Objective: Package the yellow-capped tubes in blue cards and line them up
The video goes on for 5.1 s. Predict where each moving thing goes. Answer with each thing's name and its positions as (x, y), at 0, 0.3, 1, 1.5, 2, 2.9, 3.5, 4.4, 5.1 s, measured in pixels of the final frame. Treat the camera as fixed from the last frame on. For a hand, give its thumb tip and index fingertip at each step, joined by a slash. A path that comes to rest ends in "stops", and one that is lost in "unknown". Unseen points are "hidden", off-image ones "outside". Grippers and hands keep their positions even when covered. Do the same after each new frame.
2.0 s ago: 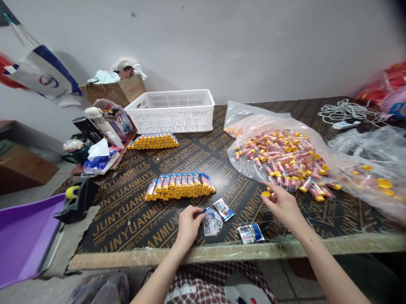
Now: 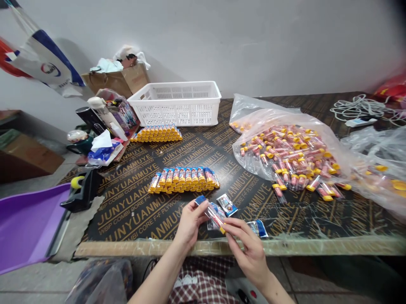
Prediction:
yellow-capped pink tube: (216, 221) (222, 230) (227, 232) (221, 185) (211, 175) stops
yellow-capped pink tube: (278, 193) (278, 193) (278, 193) (278, 193) (278, 193) (268, 197) (235, 214) (218, 225) (226, 232)
blue and clear sleeve: (203, 203) (219, 214) (224, 220) (219, 178) (210, 170) (206, 170) stops
blue and clear sleeve: hidden hidden hidden hidden (212, 209) (210, 212) (202, 201) (212, 208) (222, 219)
left hand: (208, 201)/(207, 203) (227, 221)/(226, 219) (234, 229)/(232, 225) (214, 210)/(210, 203) (208, 213)/(209, 204) (202, 211)/(206, 212) (206, 201)/(203, 202) (219, 214)/(214, 203) (229, 223)/(229, 221)
right hand: (231, 236)/(222, 228) (230, 237)/(231, 208) (231, 244)/(234, 204) (223, 196)/(225, 165) (208, 181)/(205, 155) (262, 200)/(263, 193) (241, 224)/(239, 215) (229, 232)/(227, 212) (231, 246)/(227, 207)

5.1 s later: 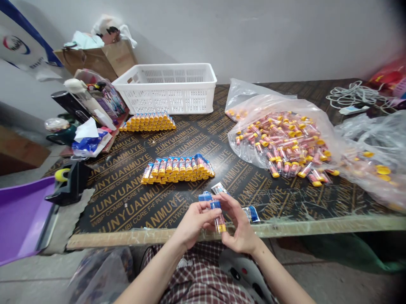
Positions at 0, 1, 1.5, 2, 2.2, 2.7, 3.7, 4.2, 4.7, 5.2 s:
yellow-capped pink tube: (219, 220) (191, 162) (191, 162) (191, 162) (191, 162) (191, 162) (191, 162) (191, 162) hidden hidden
yellow-capped pink tube: hidden hidden (272, 173) (224, 202) (224, 202) (210, 206) (216, 218) (206, 208) (184, 161) hidden
blue and clear sleeve: (216, 207) (191, 157) (191, 157) (191, 157) (191, 157) (191, 157) (191, 157) (191, 157) hidden hidden
blue and clear sleeve: hidden (205, 196) (205, 197) (198, 191) (198, 192) (197, 192) (212, 205) (203, 197) (184, 156) hidden
left hand: (222, 211)/(223, 208) (201, 198)/(200, 200) (199, 198)/(199, 200) (199, 189)/(196, 190) (196, 186)/(195, 190) (201, 190)/(198, 191) (217, 206)/(220, 208) (207, 193)/(204, 194) (186, 149)/(179, 147) unknown
right hand: (224, 231)/(221, 195) (204, 163)/(203, 139) (271, 176)/(270, 168) (231, 210)/(227, 201) (230, 213)/(226, 202) (221, 218)/(214, 207) (221, 229)/(217, 195) (217, 221)/(222, 184) (209, 176)/(215, 156) (205, 179)/(208, 154)

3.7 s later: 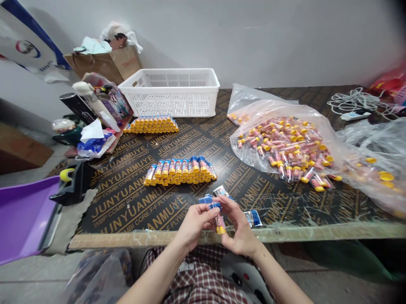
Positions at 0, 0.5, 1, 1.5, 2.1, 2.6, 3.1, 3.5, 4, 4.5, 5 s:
yellow-capped pink tube: (219, 221) (209, 211) (187, 163) hidden hidden hidden hidden hidden hidden hidden hidden
stack of packaged tubes: (180, 171) (180, 171) (180, 171) (180, 171) (180, 171) (183, 164) (203, 132) (204, 123) stops
blue and clear sleeve: (216, 208) (207, 200) (187, 159) hidden hidden hidden hidden hidden hidden hidden hidden
left hand: (221, 209)/(223, 212) (210, 196)/(207, 197) (190, 151)/(182, 150) unknown
right hand: (224, 233)/(220, 198) (220, 224)/(225, 187) (212, 179)/(218, 160) (208, 182)/(211, 157) (198, 179)/(213, 157) (200, 171)/(211, 151) (212, 139)/(223, 124) (214, 129)/(224, 116) (218, 129)/(229, 113) (237, 144)/(243, 127) (237, 140)/(240, 136)

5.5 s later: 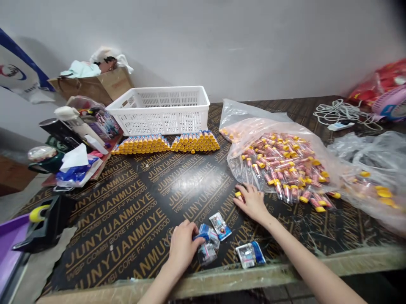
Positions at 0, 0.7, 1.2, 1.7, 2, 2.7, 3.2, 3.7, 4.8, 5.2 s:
yellow-capped pink tube: (241, 194) (235, 226) (234, 242) (230, 241) (227, 241) (212, 249) (214, 262) (218, 267) hidden hidden
blue and clear sleeve: (200, 239) (200, 247) (194, 230) (201, 236) (194, 228) (195, 230) (207, 245) (212, 251) hidden hidden
left hand: (202, 238)/(199, 237) (195, 240)/(193, 244) (196, 236)/(195, 233) (198, 243)/(198, 246) (195, 231)/(192, 227) (187, 226)/(190, 236) (213, 254)/(216, 251) (218, 262)/(221, 260) unknown
right hand: (235, 197)/(236, 187) (237, 232)/(228, 212) (238, 257)/(237, 246) (235, 256)/(233, 243) (233, 259)/(230, 245) (221, 270)/(214, 256) (224, 273)/(223, 237) (225, 286)/(220, 239) (248, 228)/(254, 212) unknown

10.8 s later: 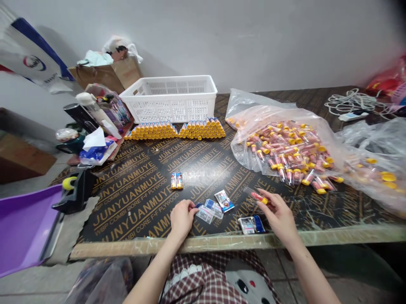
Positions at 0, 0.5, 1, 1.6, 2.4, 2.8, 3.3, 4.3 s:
yellow-capped pink tube: (258, 197) (235, 205) (230, 208) (227, 208) (217, 214) (218, 226) (222, 230) (166, 181)
blue and clear sleeve: (201, 210) (204, 208) (203, 209) (200, 200) (202, 201) (214, 210) (218, 216) (167, 177)
left hand: (195, 209)/(195, 211) (203, 207)/(203, 206) (201, 205)/(204, 207) (201, 198)/(197, 196) (197, 194)/(197, 200) (220, 215)/(219, 211) (224, 218)/(226, 219) (168, 172)/(165, 178)
right hand: (260, 201)/(258, 191) (241, 211)/(238, 203) (236, 214)/(233, 208) (235, 216)/(231, 208) (227, 226)/(220, 216) (226, 233)/(225, 204) (228, 242)/(225, 205) (250, 197)/(251, 184)

